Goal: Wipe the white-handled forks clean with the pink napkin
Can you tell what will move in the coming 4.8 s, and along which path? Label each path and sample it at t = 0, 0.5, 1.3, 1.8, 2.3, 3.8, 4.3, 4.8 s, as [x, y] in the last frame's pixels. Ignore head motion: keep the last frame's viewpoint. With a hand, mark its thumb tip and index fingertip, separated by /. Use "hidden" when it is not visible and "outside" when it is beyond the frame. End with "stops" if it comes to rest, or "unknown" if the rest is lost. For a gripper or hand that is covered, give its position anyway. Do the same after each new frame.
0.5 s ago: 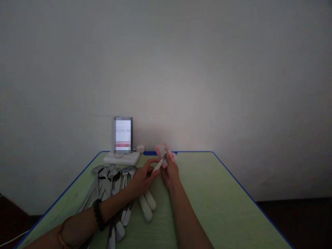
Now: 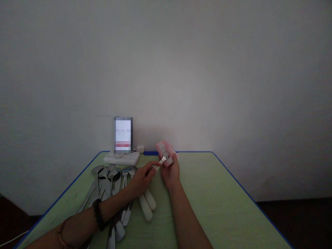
left hand: [156, 169]/[160, 164] [153, 166]/[158, 163] [153, 167]/[159, 165] [155, 169]/[158, 168] [155, 171]/[157, 169] [152, 162]/[157, 159] [156, 168]/[159, 159] [155, 166]/[155, 155]
right hand: [173, 152]/[169, 150] [173, 153]/[170, 152] [170, 155]/[170, 151] [167, 153]/[167, 147] [167, 153]/[166, 152] [169, 155]/[169, 152] [167, 154]/[166, 150] [180, 153]/[167, 147]

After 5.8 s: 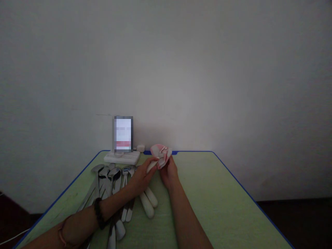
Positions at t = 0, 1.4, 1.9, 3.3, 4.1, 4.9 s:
white-handled fork: [155, 163] [156, 170] [155, 170] [155, 168] stops
left hand: [156, 166]/[159, 159] [158, 174]/[161, 176] [159, 173]/[162, 173] [160, 171]/[158, 152] [158, 171]/[157, 157] [159, 171]/[158, 155]
right hand: [167, 150]/[162, 148] [160, 154]/[160, 157] [160, 153]/[157, 156] [157, 155]/[156, 154] stops

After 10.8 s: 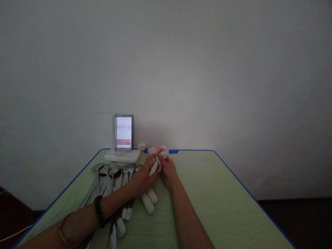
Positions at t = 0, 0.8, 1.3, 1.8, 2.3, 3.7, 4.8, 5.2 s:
white-handled fork: [156, 166] [156, 166] [156, 166] [157, 164] [157, 164] [156, 166] [157, 160] [157, 159]
right hand: [159, 154]/[158, 153] [158, 154]/[157, 153] [159, 153]/[157, 153] [166, 149]/[161, 153] [161, 153]/[160, 154] [163, 153]/[162, 154] [164, 151]/[161, 148] [173, 151]/[165, 146]

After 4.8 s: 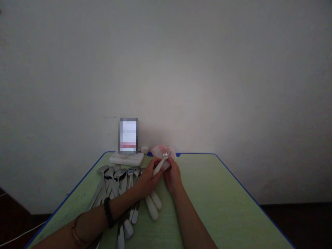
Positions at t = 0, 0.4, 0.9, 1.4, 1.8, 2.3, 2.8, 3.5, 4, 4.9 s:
right hand: [168, 155]/[165, 152] [176, 155]/[169, 150] [169, 155]/[166, 152] [167, 157]/[165, 155] [173, 155]/[167, 152] [173, 156]/[168, 151] [177, 156]/[173, 150] [169, 157]/[169, 154] [169, 157]/[170, 153] [172, 155]/[170, 150]

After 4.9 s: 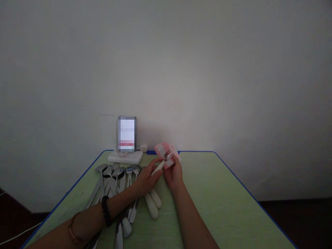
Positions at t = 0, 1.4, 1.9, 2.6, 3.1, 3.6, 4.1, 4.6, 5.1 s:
left hand: [162, 169]/[164, 160] [163, 172]/[164, 166] [162, 170]/[163, 167] [161, 169]/[161, 166] [162, 169]/[162, 167] [162, 169]/[162, 166] [159, 170]/[161, 168] [160, 171]/[161, 171] [160, 171]/[161, 171]

